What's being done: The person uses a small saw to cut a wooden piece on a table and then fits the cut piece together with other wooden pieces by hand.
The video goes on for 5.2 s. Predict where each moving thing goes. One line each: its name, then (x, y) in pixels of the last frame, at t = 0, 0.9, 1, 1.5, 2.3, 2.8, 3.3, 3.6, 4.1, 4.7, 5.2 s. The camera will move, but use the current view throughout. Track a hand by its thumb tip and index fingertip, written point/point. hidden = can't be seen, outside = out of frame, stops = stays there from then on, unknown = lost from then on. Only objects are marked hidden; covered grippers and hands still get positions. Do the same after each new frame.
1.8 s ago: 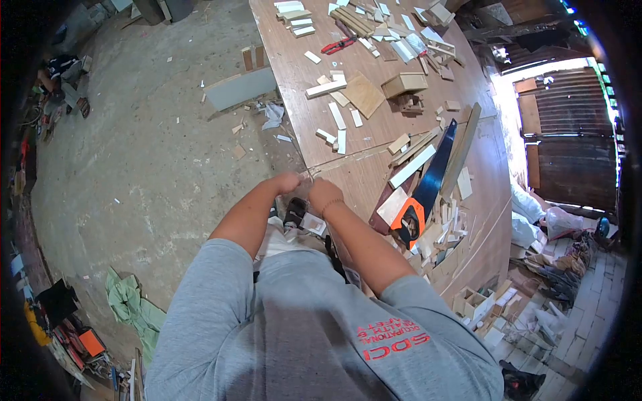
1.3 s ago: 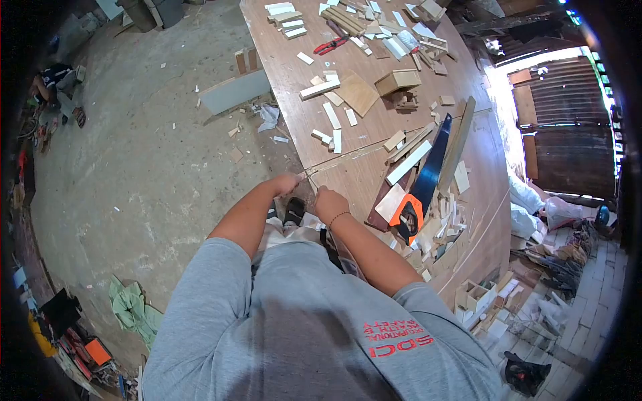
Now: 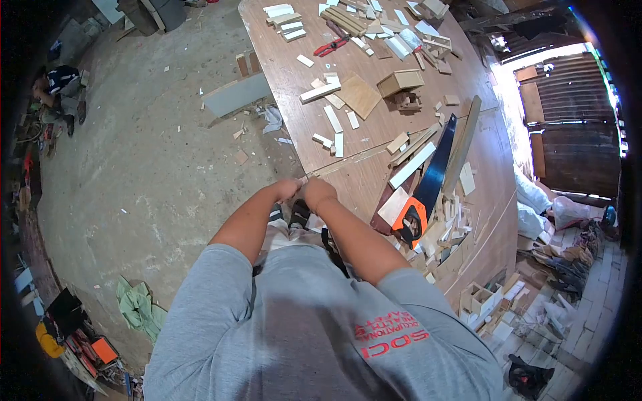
small thin saw with black handle: (306, 179) (313, 185) (308, 181) (310, 184) (312, 183) (308, 175) (313, 181) (314, 183) (311, 177) (338, 206) (395, 173)
left hand: (306, 180)/(297, 193) (306, 178)/(295, 194) (307, 178)/(296, 193) (306, 175)/(295, 190) (306, 180)/(296, 194) (304, 177)/(295, 189) (305, 180)/(295, 193) (306, 179)/(295, 191) (305, 180)/(295, 194) (309, 178)/(295, 189) (322, 198)/(306, 204)
right hand: (311, 187)/(314, 186) (315, 195)/(319, 196) (309, 185)/(313, 186) (312, 192)/(316, 191) (315, 199)/(318, 199) (308, 185)/(311, 185) (314, 200)/(319, 198) (315, 199)/(318, 198) (309, 191)/(313, 190) (353, 259)/(359, 261) (391, 223)/(394, 216)

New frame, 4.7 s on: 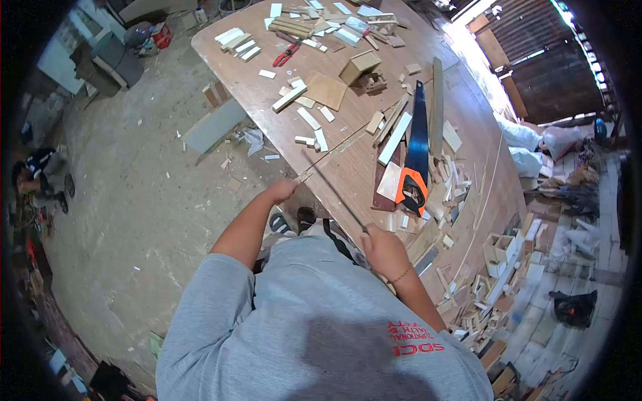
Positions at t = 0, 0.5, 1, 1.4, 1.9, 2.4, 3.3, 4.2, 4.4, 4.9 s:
long thin wooden strip: (278, 196) (279, 191) (294, 197) (308, 207) (312, 198) (314, 194) (286, 194) (240, 212) (229, 209) (221, 205)
small thin saw with black handle: (337, 195) (380, 149) (357, 130) stops
left hand: (303, 178)/(293, 193) (317, 183)/(305, 194) (346, 198)/(321, 189) (370, 209)/(351, 195) (352, 195)/(347, 183) (356, 180)/(344, 172) (336, 181)/(324, 178) (295, 200)/(287, 204) (278, 195)/(264, 204) (276, 198)/(254, 199)
right hand: (365, 236)/(371, 236) (389, 191)/(390, 185) (380, 175)/(388, 144) (374, 197)/(372, 184) (387, 178)/(398, 151) (386, 195)/(409, 152) (362, 173)/(365, 147) (325, 185)/(316, 191) (321, 176)/(302, 178) (293, 203)/(288, 183)

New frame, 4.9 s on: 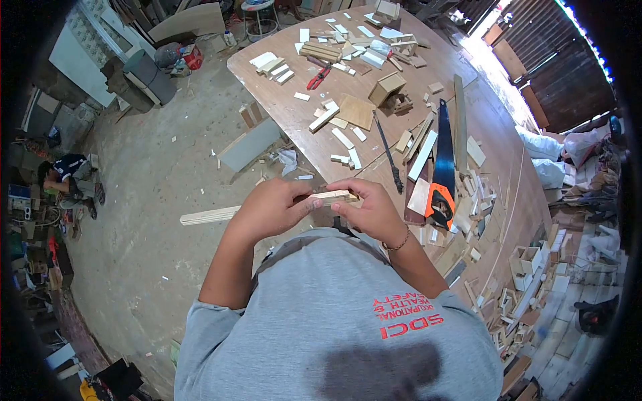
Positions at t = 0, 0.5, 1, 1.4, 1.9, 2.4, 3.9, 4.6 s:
long thin wooden strip: (271, 208) (292, 197) (313, 194) (311, 203) (292, 215) (301, 217) stops
small thin saw with black handle: (387, 151) (387, 151) (387, 151) (387, 151) (395, 150) (372, 163) (338, 198) (338, 200)
left hand: (321, 202)/(300, 204) (339, 198)/(321, 194) (360, 188)/(342, 193) (346, 194)/(331, 201) (322, 196)/(315, 205) (330, 197)/(325, 203) stops
right hand: (336, 207)/(331, 190) (350, 199)/(349, 186) (389, 192)/(384, 174) (379, 186)/(374, 177) (395, 182)/(396, 176) (384, 189)/(385, 191) (356, 217)/(350, 203) (350, 218)/(343, 200)

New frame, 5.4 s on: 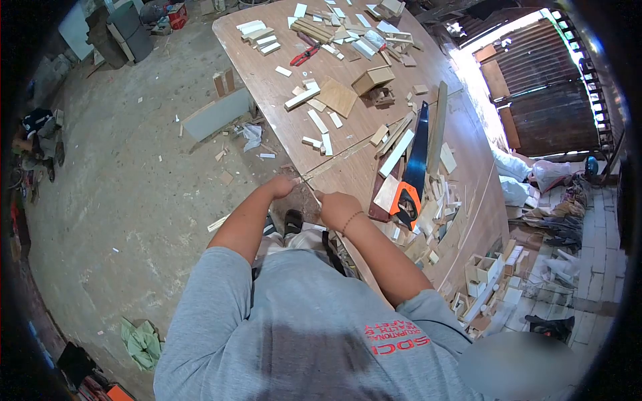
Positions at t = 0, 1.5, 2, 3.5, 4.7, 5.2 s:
small thin saw with black handle: (309, 187) (300, 179) (308, 184) (307, 181) stops
right hand: (328, 209)/(316, 194) (310, 190)/(305, 179) (321, 195)/(312, 183) (316, 191)/(315, 188) (313, 198)/(308, 186) (312, 200)/(307, 182)

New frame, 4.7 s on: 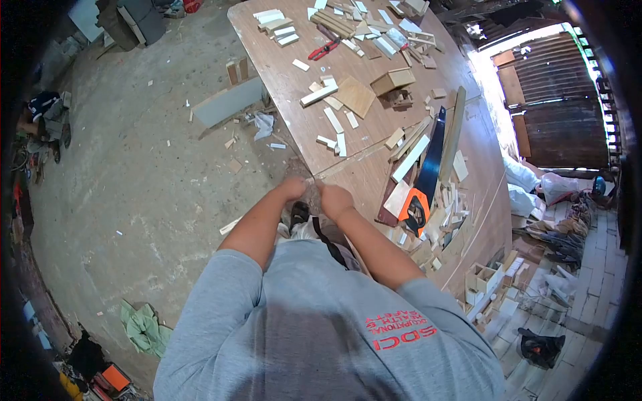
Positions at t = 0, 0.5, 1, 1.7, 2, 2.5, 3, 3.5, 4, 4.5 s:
long thin wooden strip: (275, 200) (275, 200) (282, 198) (284, 196) (282, 195) (297, 199) (318, 201) (342, 200) (345, 195) (336, 206)
small thin saw with black handle: (312, 177) (314, 181) (316, 184) (326, 203) (340, 213) (376, 184) (394, 161) stops
left hand: (310, 182)/(304, 188) (311, 181)/(303, 192) (313, 180)/(302, 193) (314, 179)/(303, 192) (313, 179)/(302, 191) (341, 187)/(331, 199) (362, 201)/(353, 196) (378, 204)/(366, 204) (380, 219)/(377, 209) (374, 225)/(366, 220)
right hand: (324, 200)/(320, 188) (323, 202)/(319, 184) (326, 207)/(322, 187) (341, 240)/(339, 221) (362, 252)/(365, 238) (379, 232)/(384, 223) (374, 203)/(388, 178) (393, 205)/(397, 190) (392, 221)/(393, 214) (386, 229)/(385, 236)

